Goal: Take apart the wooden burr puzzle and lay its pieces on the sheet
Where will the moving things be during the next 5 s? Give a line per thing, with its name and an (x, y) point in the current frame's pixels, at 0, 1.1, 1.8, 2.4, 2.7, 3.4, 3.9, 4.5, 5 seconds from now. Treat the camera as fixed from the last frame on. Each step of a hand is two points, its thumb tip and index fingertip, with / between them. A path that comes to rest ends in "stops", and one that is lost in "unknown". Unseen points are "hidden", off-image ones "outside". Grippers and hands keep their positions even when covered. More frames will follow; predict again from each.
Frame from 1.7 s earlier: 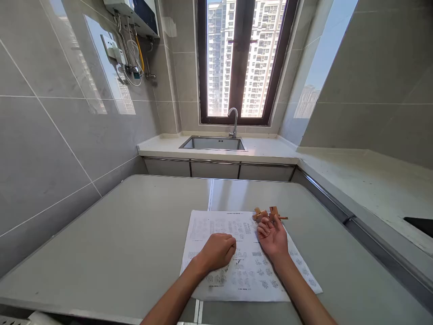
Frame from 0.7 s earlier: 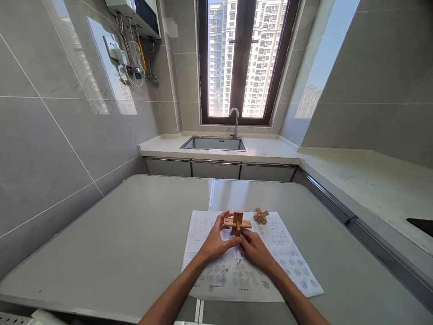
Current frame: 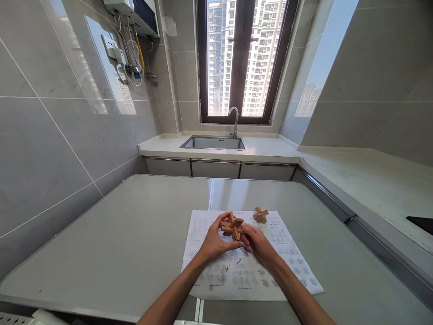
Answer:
flat notched wooden puzzle slat: (233, 226) (237, 221) (238, 222) (237, 219) (238, 219) (240, 222) (237, 218) (210, 214) (203, 212)
second flat notched wooden slat: (231, 227) (230, 221) (231, 223) (230, 218) (230, 218) (234, 216) (238, 214) (240, 217) (236, 221)
flat slotted wooden puzzle slat: (234, 228) (235, 225) (236, 226) (235, 223) (235, 225) (239, 224) (242, 217) (244, 219) (240, 223)
left hand: (243, 247)/(233, 214) (240, 237)/(234, 223) (243, 240)/(234, 227) (236, 228)/(231, 227) (230, 222)/(230, 228) (235, 227)/(234, 226) (230, 222)/(231, 223) (203, 211)/(206, 212) (199, 214)/(198, 217)
right hand: (242, 225)/(244, 236) (243, 225)/(245, 235) (243, 224)/(247, 236) (243, 224)/(245, 238) (243, 225)/(245, 238) (245, 224)/(248, 236) (248, 220)/(250, 231) (250, 220)/(249, 222) (248, 220)/(247, 224)

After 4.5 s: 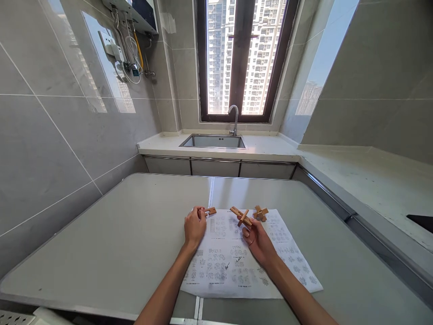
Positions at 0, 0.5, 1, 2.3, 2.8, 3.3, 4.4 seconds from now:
flat notched wooden puzzle slat: (209, 212) (202, 211) (202, 211) (199, 215) stops
second flat notched wooden slat: (239, 216) (235, 220) (234, 223) (233, 227) (234, 227) (234, 226) (229, 229)
flat slotted wooden puzzle slat: (244, 218) (240, 222) (239, 225) (240, 229) (241, 229) (242, 227) (237, 235)
left hand: (202, 210)/(205, 211) (198, 212)/(198, 215) (200, 212)/(201, 212) (229, 221)/(230, 229) (229, 221)/(231, 229) (228, 219)/(229, 227) (226, 230)/(224, 231)
right hand: (249, 218)/(249, 220) (248, 219)/(247, 223) (247, 218)/(240, 217) (244, 222)/(238, 218) (244, 223)/(240, 220) (243, 226)/(239, 216) (241, 231)/(240, 225)

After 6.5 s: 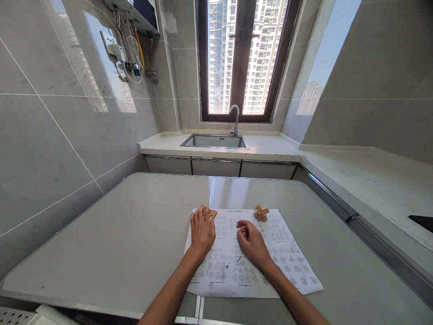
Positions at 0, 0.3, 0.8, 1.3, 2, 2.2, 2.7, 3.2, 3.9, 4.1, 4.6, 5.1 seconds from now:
light notched wooden puzzle block: (261, 213) (261, 213) (261, 213) (261, 213) (237, 214) (234, 221) (234, 222) (235, 224) (235, 221) stops
light notched wooden puzzle block: hidden hidden hidden hidden (235, 216) (232, 223) (232, 228) (233, 230) (234, 230) (235, 230) (234, 229) (234, 227)
light wooden block with narrow waist: hidden hidden hidden hidden (237, 214) (233, 222) (233, 227) (234, 229) (231, 225) stops
left hand: (210, 221)/(212, 209) (217, 223)/(220, 210) (227, 231)/(234, 229) (227, 233)/(234, 232) (233, 223)/(231, 217) (232, 223)/(238, 221) (236, 233)/(239, 221) (238, 239)/(238, 225) (240, 236)/(232, 221) (240, 235)/(232, 222) (238, 234)/(230, 221) (237, 232)/(229, 220)
right hand: (241, 231)/(237, 225) (241, 231)/(237, 228) (243, 228)/(244, 218) (251, 222)/(260, 208) (246, 222)/(243, 220) (243, 227)/(241, 228) (237, 233)/(232, 236) (235, 236)/(234, 243) (234, 233)/(232, 227) stops

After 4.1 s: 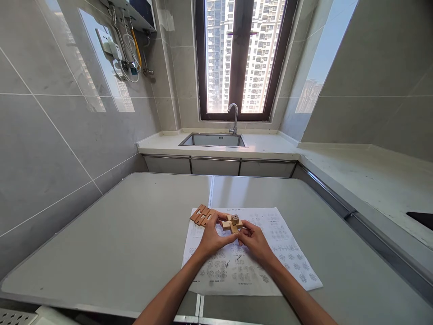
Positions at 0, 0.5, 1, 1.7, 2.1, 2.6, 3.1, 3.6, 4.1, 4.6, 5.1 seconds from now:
light notched wooden puzzle block: (235, 220) (234, 219) (233, 219) (233, 217) (233, 219) (238, 218) (238, 219) (236, 222) (237, 219) (248, 219) (243, 227)
light wooden block with narrow waist: (231, 224) (230, 223) (229, 222) (229, 221) (229, 224) (230, 223) (231, 222) (230, 223) (229, 222) (233, 218) (220, 224)
left hand: (239, 234)/(231, 221) (238, 233)/(230, 220) (237, 231)/(228, 219) (237, 230)/(230, 221) (238, 235)/(230, 223) (235, 241)/(232, 226) (237, 234)/(233, 220) (234, 225)/(237, 233) (233, 225)/(233, 233) (230, 221)/(231, 226) (223, 225)/(220, 226)
right hand: (234, 232)/(231, 226) (233, 232)/(231, 226) (232, 231)/(230, 226) (238, 226)/(232, 221) (239, 225)/(234, 220) (243, 220)/(237, 217) (243, 220)/(237, 220) (242, 220)/(238, 219) (237, 226)/(235, 216) (250, 217)/(239, 211) (239, 228)/(240, 218)

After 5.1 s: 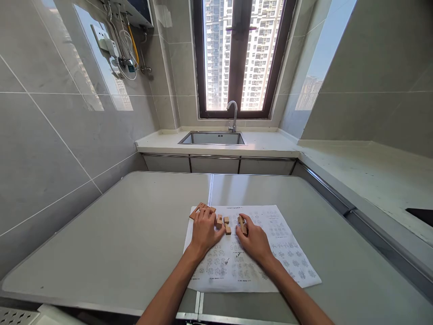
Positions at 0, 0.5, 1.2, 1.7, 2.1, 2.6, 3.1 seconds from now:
light notched wooden puzzle block: (242, 225) (241, 226) (235, 226) (232, 227) (230, 229) (220, 222) (221, 225)
light notched wooden puzzle block: (227, 226) (227, 226) (229, 228) (227, 229) (226, 230) (217, 220) (218, 226)
light wooden block with narrow waist: (219, 222) (226, 227) (224, 230) (223, 231) (222, 232) (214, 219) hidden
left hand: (222, 224)/(219, 224) (228, 237)/(223, 232) (235, 239)/(231, 220) (231, 236)/(230, 216) (233, 236)/(230, 217) (222, 223)/(219, 208) (223, 230)/(227, 221)
right hand: (238, 227)/(238, 216) (240, 229)/(239, 215) (237, 232)/(232, 220) (238, 235)/(229, 222) (238, 236)/(226, 224) stops

